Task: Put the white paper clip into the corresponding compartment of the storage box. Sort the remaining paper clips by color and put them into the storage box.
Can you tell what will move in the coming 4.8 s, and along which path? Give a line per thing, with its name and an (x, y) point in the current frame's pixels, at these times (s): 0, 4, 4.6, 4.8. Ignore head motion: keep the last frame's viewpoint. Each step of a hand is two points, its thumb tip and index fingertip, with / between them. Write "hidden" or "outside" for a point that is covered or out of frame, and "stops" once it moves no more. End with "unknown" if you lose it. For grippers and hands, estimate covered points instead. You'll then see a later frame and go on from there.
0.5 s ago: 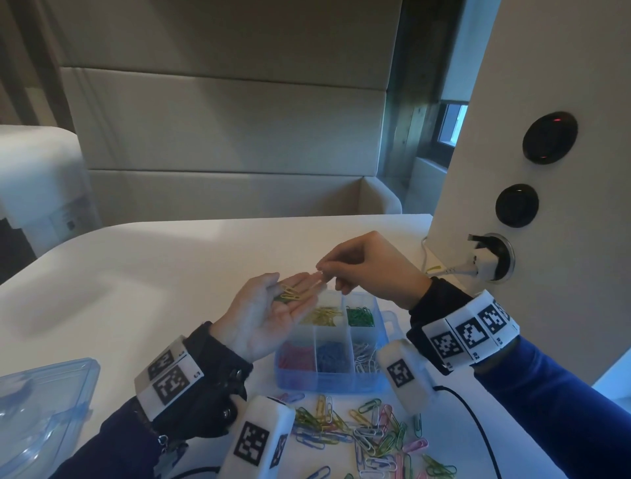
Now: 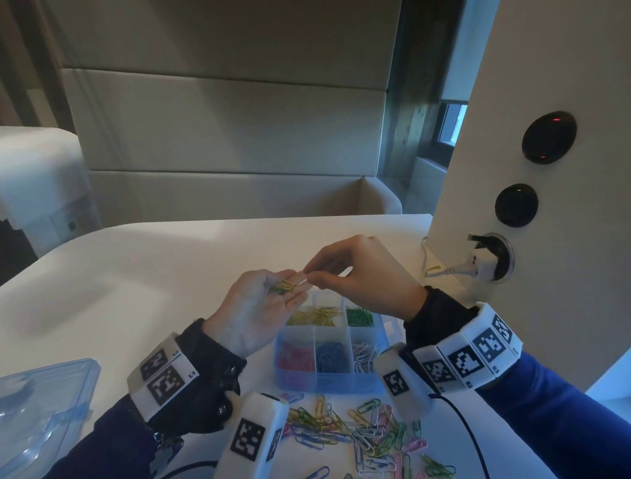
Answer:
bunch of mixed-color paper clips: (373, 428) (381, 378) (332, 393) (331, 386)
left hand: (284, 276)/(299, 269) (316, 355)/(327, 372) (346, 353)/(371, 353) (342, 342)/(373, 343)
right hand: (307, 272)/(304, 272) (366, 390)/(362, 378) (342, 373)/(327, 365) (348, 343)/(338, 340)

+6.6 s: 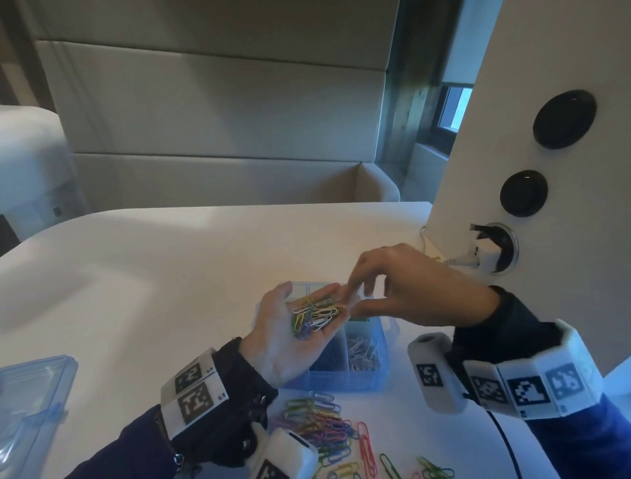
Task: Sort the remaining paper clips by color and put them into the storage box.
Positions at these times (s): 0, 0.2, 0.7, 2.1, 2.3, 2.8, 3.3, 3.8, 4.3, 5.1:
bunch of mixed-color paper clips: (314, 317) (313, 324) (317, 321) (319, 323) (313, 314) (313, 318) (313, 322) (313, 320) (296, 305) (256, 265)
white paper clip: hidden hidden hidden (391, 318) (385, 294) hidden hidden hidden hidden hidden
left hand: (292, 282)/(343, 294) (298, 278)/(355, 299) (309, 285)/(353, 295) (314, 298)/(353, 303) (299, 291)/(341, 294) (304, 287)/(355, 296) (312, 286)/(356, 298) (306, 295)/(348, 304) (287, 280)/(330, 284) (243, 241)/(288, 235)
right hand: (347, 313)/(340, 304) (324, 332)/(315, 327) (326, 299)/(328, 302) (379, 311)/(365, 312) (375, 286)/(365, 286) (336, 314)/(332, 307) (329, 304)/(333, 304) (362, 291)/(371, 306) (363, 308)/(395, 312) (322, 255)/(315, 290)

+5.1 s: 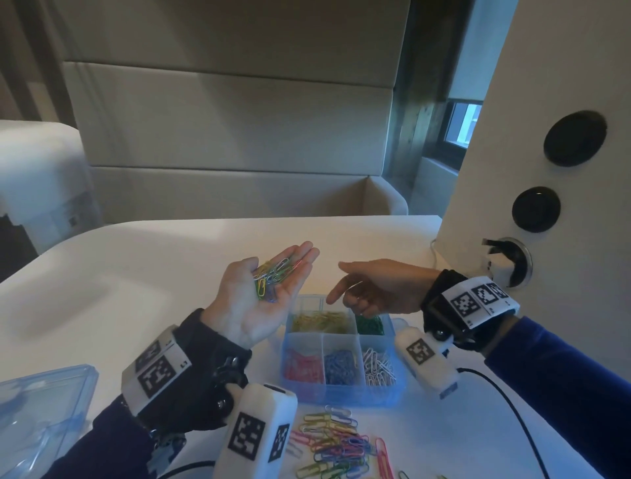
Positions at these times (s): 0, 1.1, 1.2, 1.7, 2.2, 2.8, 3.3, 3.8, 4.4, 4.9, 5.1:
bunch of mixed-color paper clips: (273, 278) (283, 282) (282, 284) (296, 299) (309, 309) (311, 316) (316, 315) (315, 316) (315, 317) (322, 325) (321, 332)
green paper clip: hidden hidden hidden hidden hidden (322, 308) (349, 276) hidden hidden hidden hidden
left hand: (262, 255)/(304, 248) (274, 258)/(319, 253) (275, 258)/(318, 254) (287, 272)/(329, 274) (302, 275)/(350, 293) (300, 281)/(343, 289) (306, 284)/(352, 303) (305, 287)/(346, 300) (304, 284)/(347, 302) (301, 277)/(340, 301) (319, 291)/(322, 304)
right hand: (337, 268)/(330, 304) (372, 280)/(354, 272) (361, 270)/(348, 261) (336, 258)/(323, 255) (327, 300)/(329, 301) (326, 307)/(323, 306) (354, 277)/(354, 282) (371, 290)/(365, 293) (371, 284)/(371, 288) (320, 322)/(308, 321) (317, 328)/(315, 328)

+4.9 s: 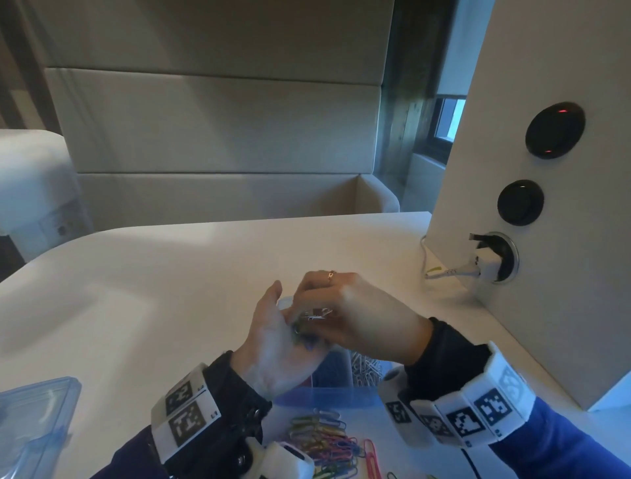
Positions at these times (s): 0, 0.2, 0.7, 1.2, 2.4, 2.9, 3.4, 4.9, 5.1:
bunch of mixed-color paper clips: (307, 328) (306, 335) (306, 332) (278, 313) (270, 295) (277, 299) (284, 303) (300, 313) (301, 321)
green paper clip: hidden hidden hidden hidden (261, 303) (292, 287) (324, 271) hidden hidden
white paper clip: hidden hidden hidden (285, 297) (281, 275) (286, 283) (291, 291) (321, 252) hidden
white paper clip: hidden hidden hidden (278, 311) (274, 289) (279, 297) (284, 304) (309, 298) (310, 301)
left hand: (285, 280)/(324, 302) (304, 293)/(305, 306) (292, 284)/(329, 295) (251, 283)/(300, 281) (233, 261)/(294, 264) (249, 268)/(308, 275) (250, 269)/(309, 276) (272, 268)/(331, 289) (277, 267)/(340, 291)
right hand: (304, 325)/(292, 325) (302, 330)/(300, 331) (307, 309)/(301, 303) (338, 277)/(334, 274) (315, 274)/(312, 275) (266, 305)/(294, 312) (324, 276)/(332, 286) (324, 267)/(321, 260) (320, 294)/(314, 290)

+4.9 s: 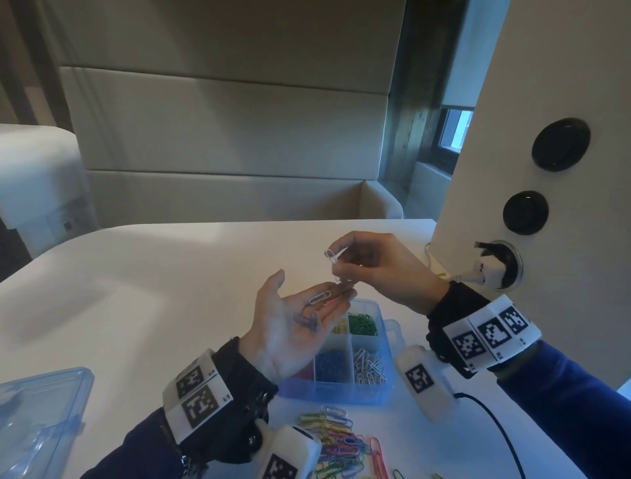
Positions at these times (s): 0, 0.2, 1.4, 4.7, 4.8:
bunch of mixed-color paper clips: (311, 312) (312, 319) (309, 325) hidden hidden
bunch of mixed-color paper clips: (335, 440) (335, 440) (335, 440) hidden (292, 411)
left hand: (285, 267)/(341, 290) (290, 267)/(350, 292) (300, 271)/(353, 300) unknown
right hand: (335, 268)/(332, 261) (330, 295)/(325, 291) (334, 311)/(326, 306) (348, 428)/(342, 431) (348, 420)/(345, 421)

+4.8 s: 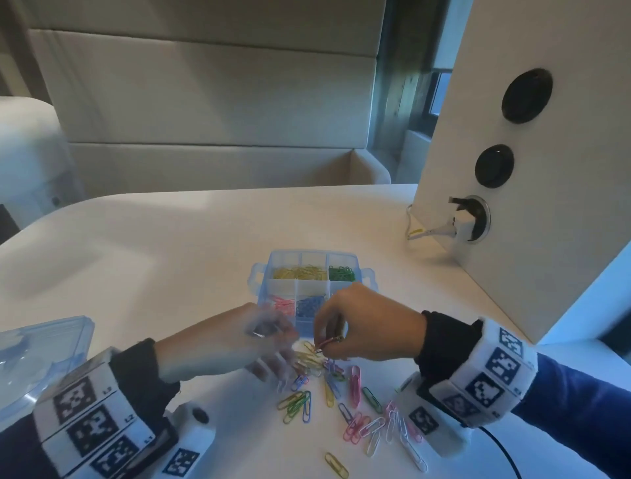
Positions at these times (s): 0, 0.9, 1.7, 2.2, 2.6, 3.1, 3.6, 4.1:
bunch of mixed-color paper clips: (276, 346) (270, 270) (269, 263) (292, 286) (275, 278) (290, 272) (283, 265) (258, 256)
bunch of yellow, green and blue paper clips: (304, 387) (304, 387) (306, 380) (301, 276) hidden hidden hidden hidden
yellow paper clip: hidden hidden hidden hidden hidden hidden (297, 257) (301, 243)
left hand: (296, 334)/(294, 343) (262, 244)/(302, 244) (263, 231)/(302, 232) (310, 263)/(326, 258) (275, 252)/(306, 245) (281, 242)/(322, 252) (274, 238)/(314, 256) (236, 235)/(276, 231)
right hand: (323, 347)/(321, 348) (309, 361)/(302, 329) (303, 373)/(289, 381) (297, 280)/(284, 270) (328, 310)/(321, 299) (343, 295)/(337, 290) (304, 253)/(296, 248) (308, 241)/(301, 239)

